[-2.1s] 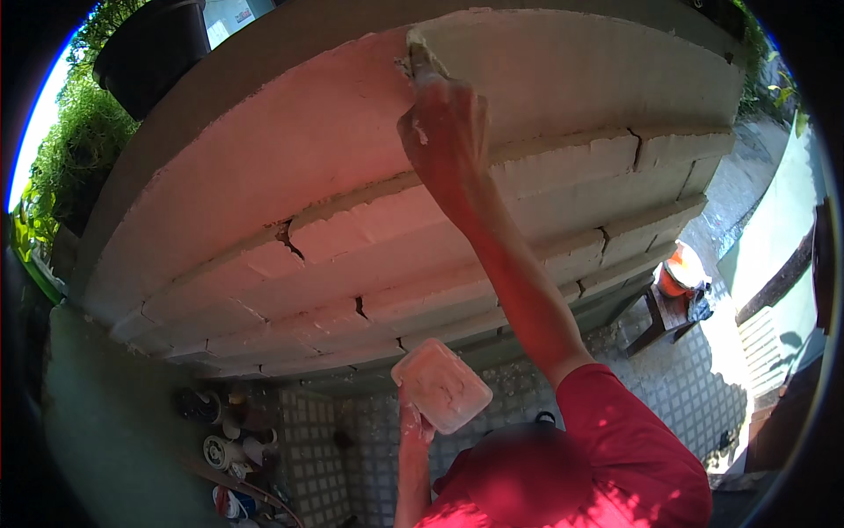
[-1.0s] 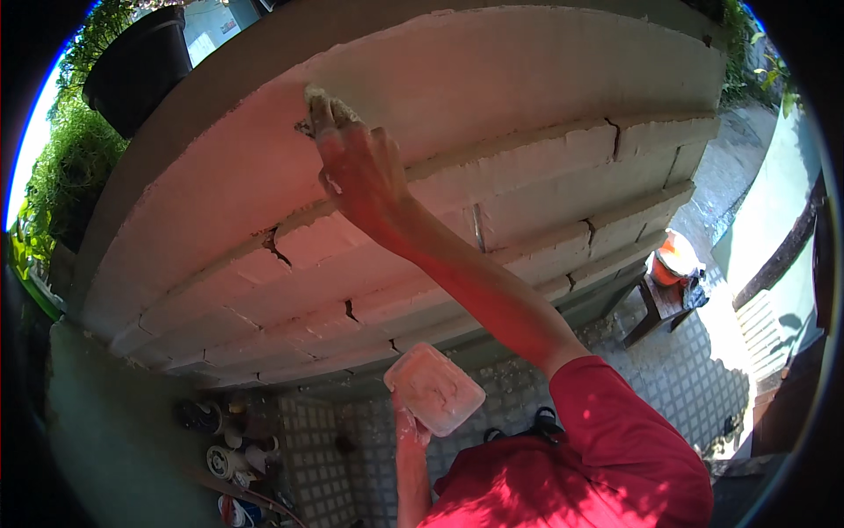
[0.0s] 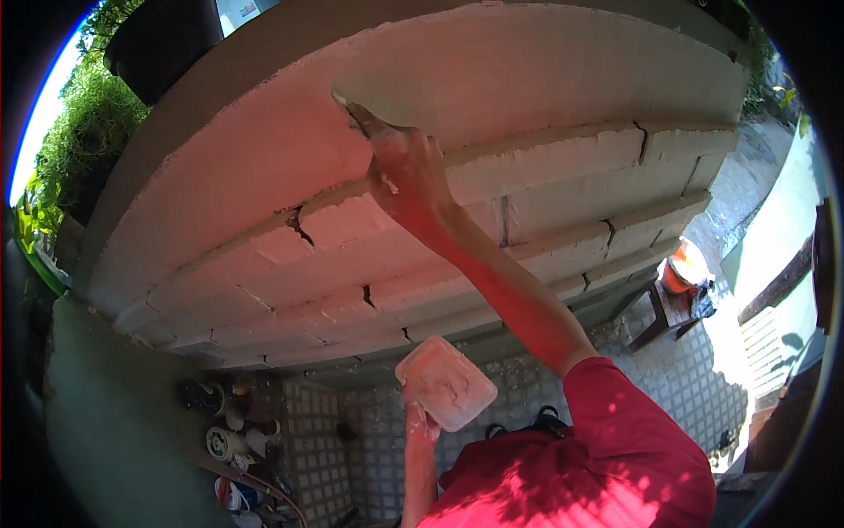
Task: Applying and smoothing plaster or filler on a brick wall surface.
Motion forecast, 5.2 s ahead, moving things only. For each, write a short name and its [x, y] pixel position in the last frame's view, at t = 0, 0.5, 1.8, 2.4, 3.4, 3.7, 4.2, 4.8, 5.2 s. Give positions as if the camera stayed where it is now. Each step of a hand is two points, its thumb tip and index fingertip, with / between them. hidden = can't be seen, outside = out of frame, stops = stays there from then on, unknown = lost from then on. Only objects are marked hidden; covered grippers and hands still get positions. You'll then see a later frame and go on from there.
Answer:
plaster-covered putty scraper: [361, 119] [520, 63] [560, 67] [506, 178] [527, 300] [480, 255] [427, 84] [336, 115] [281, 157]
square plastic tub of plaster: [446, 383] [443, 380] [451, 388] [475, 379] [487, 355] [442, 357] [403, 368] [379, 374] [366, 377]
left hand: [409, 374]/[429, 364] [406, 369]/[427, 357] [418, 371]/[436, 362] [433, 369]/[451, 358] [440, 352]/[461, 338] [396, 348]/[425, 339] [359, 353]/[390, 349] unknown
right hand: [375, 164]/[362, 110] [520, 100]/[515, 63] [559, 95]/[552, 58] [516, 193]/[499, 165] [555, 310]/[537, 282] [505, 269]/[499, 237] [422, 128]/[421, 100] [303, 156]/[330, 105] [287, 198]/[284, 148]

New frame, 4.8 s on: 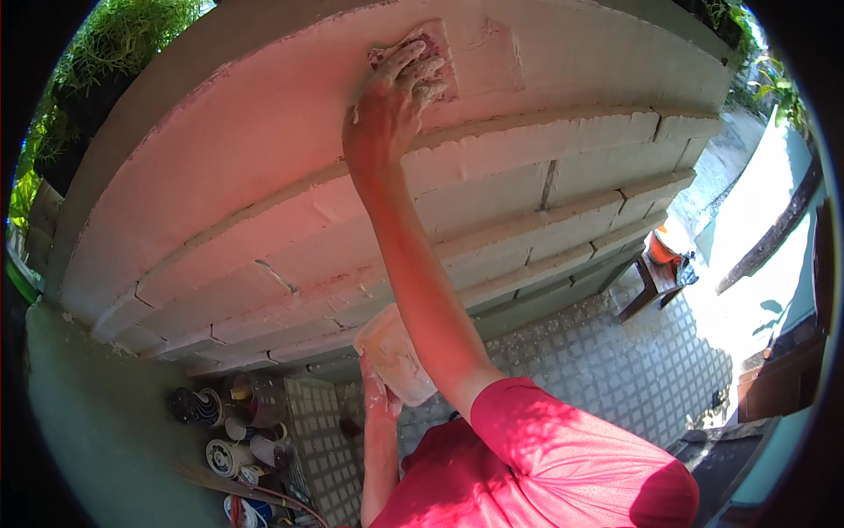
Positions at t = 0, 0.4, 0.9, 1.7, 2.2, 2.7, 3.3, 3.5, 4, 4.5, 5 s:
plaster-covered putty scraper: [419, 63] [362, 95] [558, 75] [466, 66] [523, 56] [528, 54] [510, 53] [523, 60] [567, 64] [506, 80] [460, 89]
square plastic tub of plaster: [429, 349] [415, 354] [446, 350] [422, 351] [415, 358] [411, 359] [407, 360] [396, 367] [399, 362] [406, 356] [404, 355]
right hand: [368, 105]/[419, 52] [358, 144]/[372, 84] [566, 97]/[561, 98] [462, 104]/[463, 49] [516, 86]/[518, 43] [507, 80]/[506, 34] [505, 80]/[499, 38] [522, 84]/[514, 53] [556, 79]/[549, 43] [516, 99]/[503, 62] [474, 109]/[461, 69]

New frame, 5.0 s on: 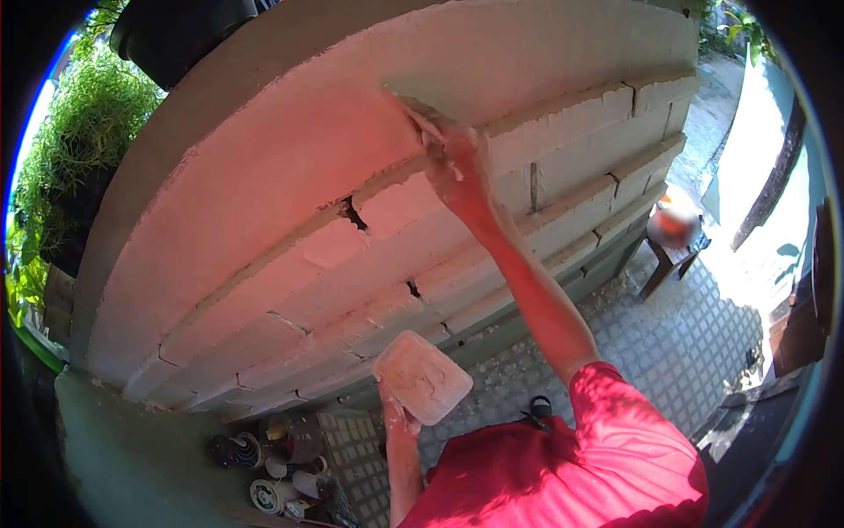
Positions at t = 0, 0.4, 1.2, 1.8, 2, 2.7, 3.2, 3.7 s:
plaster-covered putty scraper: [421, 116] [485, 82] [322, 160] [504, 85] [454, 100] [465, 86] [519, 71] [382, 127]
square plastic tub of plaster: [422, 378] [419, 381] [385, 394] [410, 389] [414, 387] [421, 379] [426, 377] [419, 375]
left hand: [379, 371]/[402, 356] [377, 375]/[400, 361] [345, 388]/[364, 372] [369, 381]/[389, 365] [372, 381]/[393, 364] [377, 372]/[400, 356] [380, 370]/[404, 354] [374, 372]/[396, 355]
right hand: [438, 132]/[417, 96] [475, 116]/[478, 94] [328, 201]/[328, 147] [504, 110]/[497, 83] [455, 135]/[448, 86] [462, 125]/[455, 74] [519, 94]/[510, 61] [405, 161]/[383, 106]

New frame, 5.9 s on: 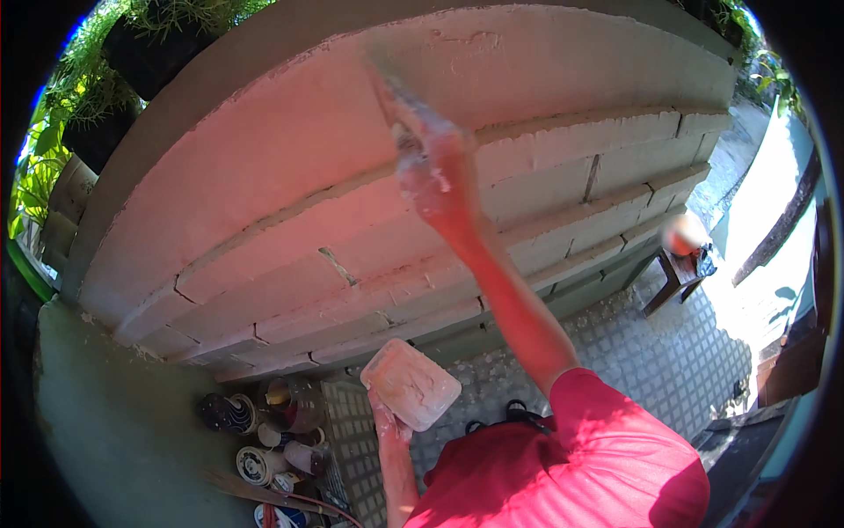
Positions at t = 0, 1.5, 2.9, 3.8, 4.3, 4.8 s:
plaster-covered putty scraper: [398, 103] [525, 62] [534, 69] [475, 69] [539, 59] [357, 107]
right hand: [406, 145]/[401, 90] [523, 81]/[514, 66] [529, 89]/[528, 62] [471, 102]/[473, 95] [539, 79]/[536, 42] [373, 148]/[369, 105]

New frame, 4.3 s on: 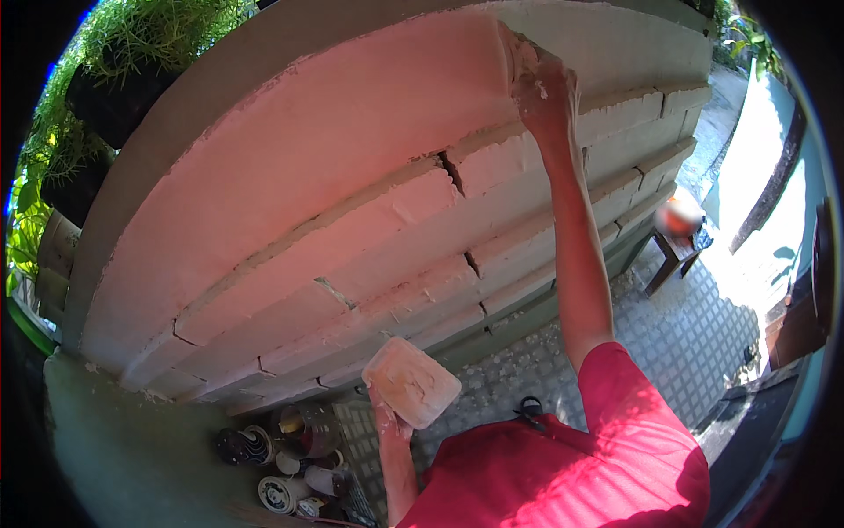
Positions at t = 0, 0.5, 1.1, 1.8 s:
plaster-covered putty scraper: [518, 58] [333, 132] [348, 150] [365, 103]
square plastic tub of plaster: [411, 383] [414, 381] [410, 389] [398, 402]
left hand: [369, 378]/[392, 361] [372, 374]/[393, 359] [367, 382]/[392, 367] [357, 402]/[380, 383]
right hand: [520, 79]/[513, 40] [356, 173]/[346, 129] [374, 177]/[367, 146] [348, 157]/[354, 147]

